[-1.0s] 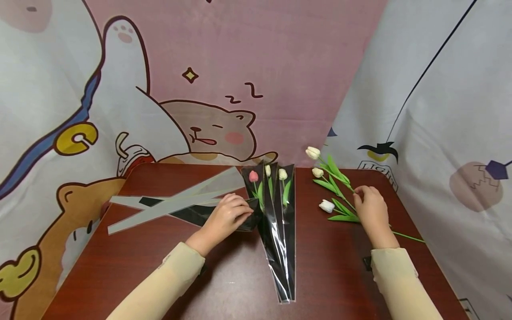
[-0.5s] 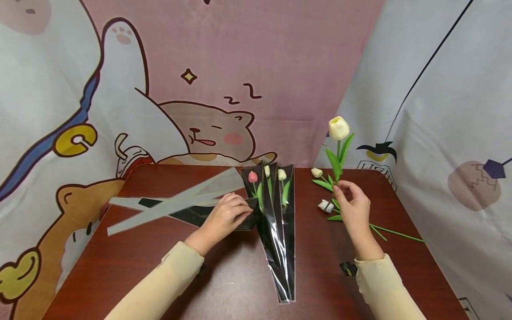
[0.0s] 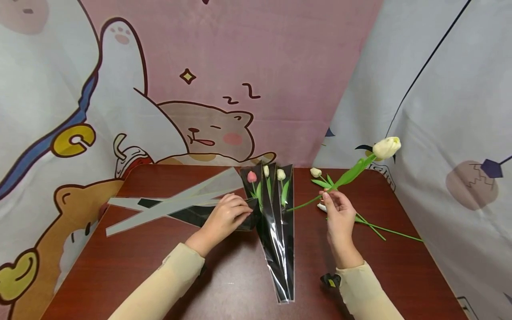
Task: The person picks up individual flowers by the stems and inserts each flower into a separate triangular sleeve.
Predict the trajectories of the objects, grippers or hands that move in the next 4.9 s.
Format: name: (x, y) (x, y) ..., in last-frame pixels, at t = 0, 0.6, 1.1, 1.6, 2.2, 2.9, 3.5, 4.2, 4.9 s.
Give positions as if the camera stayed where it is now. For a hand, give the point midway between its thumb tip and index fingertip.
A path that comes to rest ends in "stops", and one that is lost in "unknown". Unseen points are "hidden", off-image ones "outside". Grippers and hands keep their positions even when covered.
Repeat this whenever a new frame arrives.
cream tulip: (340, 183) (325, 189) (315, 190) (310, 191) (295, 195) (283, 198) (285, 202) (280, 203) (277, 205)
left hand: (253, 214) (253, 212) (254, 212) (255, 212) (257, 209) (260, 209) (260, 208) stops
right hand: (328, 193) (312, 198) (302, 200) (296, 200) (282, 205) (270, 205) (270, 201) (266, 206) (266, 207)

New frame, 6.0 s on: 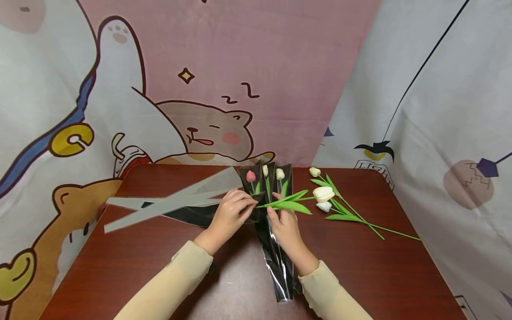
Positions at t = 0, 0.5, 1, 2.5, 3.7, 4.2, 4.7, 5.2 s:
cream tulip: (276, 204) (268, 208) (270, 213) (271, 217) (251, 212) (252, 211) (235, 213) (237, 213)
right hand: (272, 201) (271, 205) (282, 198) (301, 207) (279, 204) (283, 202) (267, 208) (284, 214)

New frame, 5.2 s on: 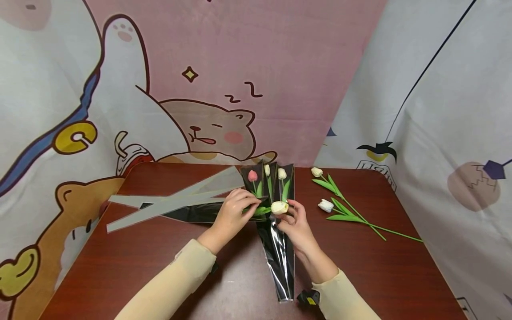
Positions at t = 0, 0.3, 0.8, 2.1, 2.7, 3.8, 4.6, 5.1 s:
cream tulip: (239, 212) (239, 212) (224, 212) (219, 214) (222, 211) (232, 206) (253, 193) (269, 180)
black triangular flower sleeve: (203, 212) (204, 213) (205, 212) (207, 213) (209, 212) (225, 208) (249, 197) (268, 192)
left hand: (262, 204) (263, 205) (266, 206) (269, 206) (268, 203) (244, 188) (251, 171) (256, 173)
right hand: (286, 213) (287, 215) (274, 219) (267, 229) (267, 221) (278, 202) (262, 201) (278, 191)

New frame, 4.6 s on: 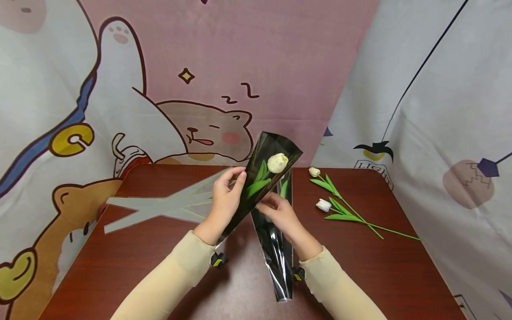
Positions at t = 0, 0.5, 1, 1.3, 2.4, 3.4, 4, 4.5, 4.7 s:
cream tulip: (250, 194) (265, 180) (274, 189) (282, 195) (293, 207) stops
black triangular flower sleeve: (246, 197) (265, 192) (274, 199) (283, 210) (295, 225) stops
left hand: (248, 171) (252, 173) (264, 194) (275, 200) (290, 211) (279, 208) (231, 205) (231, 211) (232, 211)
right hand: (259, 201) (275, 191) (286, 194) (294, 199) (303, 206) (304, 204) (274, 209) (249, 212) (246, 211)

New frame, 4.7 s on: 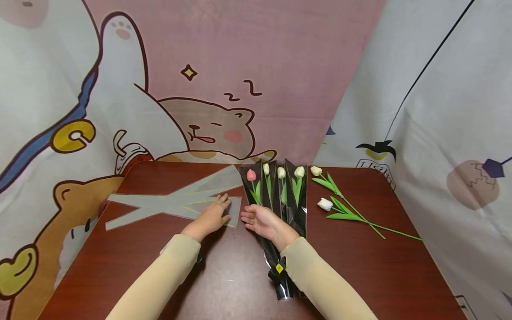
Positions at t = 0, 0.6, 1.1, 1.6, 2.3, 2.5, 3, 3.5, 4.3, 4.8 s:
translucent triangular flower sleeve: (176, 204) (176, 204) (177, 206) (179, 206) (190, 210) (192, 210) (196, 212) stops
left hand: (233, 209) (233, 210) (234, 211) (238, 209) (250, 209) stops
right hand: (247, 210) (248, 207) (246, 208) (246, 207) (258, 206) (259, 207) (261, 209) (256, 216) (256, 218) (257, 220)

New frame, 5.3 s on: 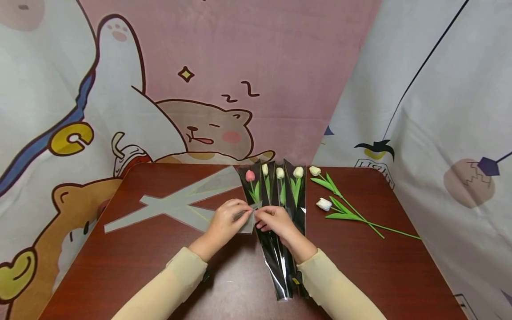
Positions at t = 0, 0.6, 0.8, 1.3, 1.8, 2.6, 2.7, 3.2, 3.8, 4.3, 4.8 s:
white tulip: (362, 220) (362, 220) (362, 220) (362, 220) (362, 220) (362, 220) (362, 220) (361, 221) (354, 200) (354, 178) (328, 190)
right hand: (257, 215) (263, 217) (260, 215) (260, 214) (316, 213) (386, 226) (390, 226) (398, 227) (389, 223) (327, 203) (285, 204)

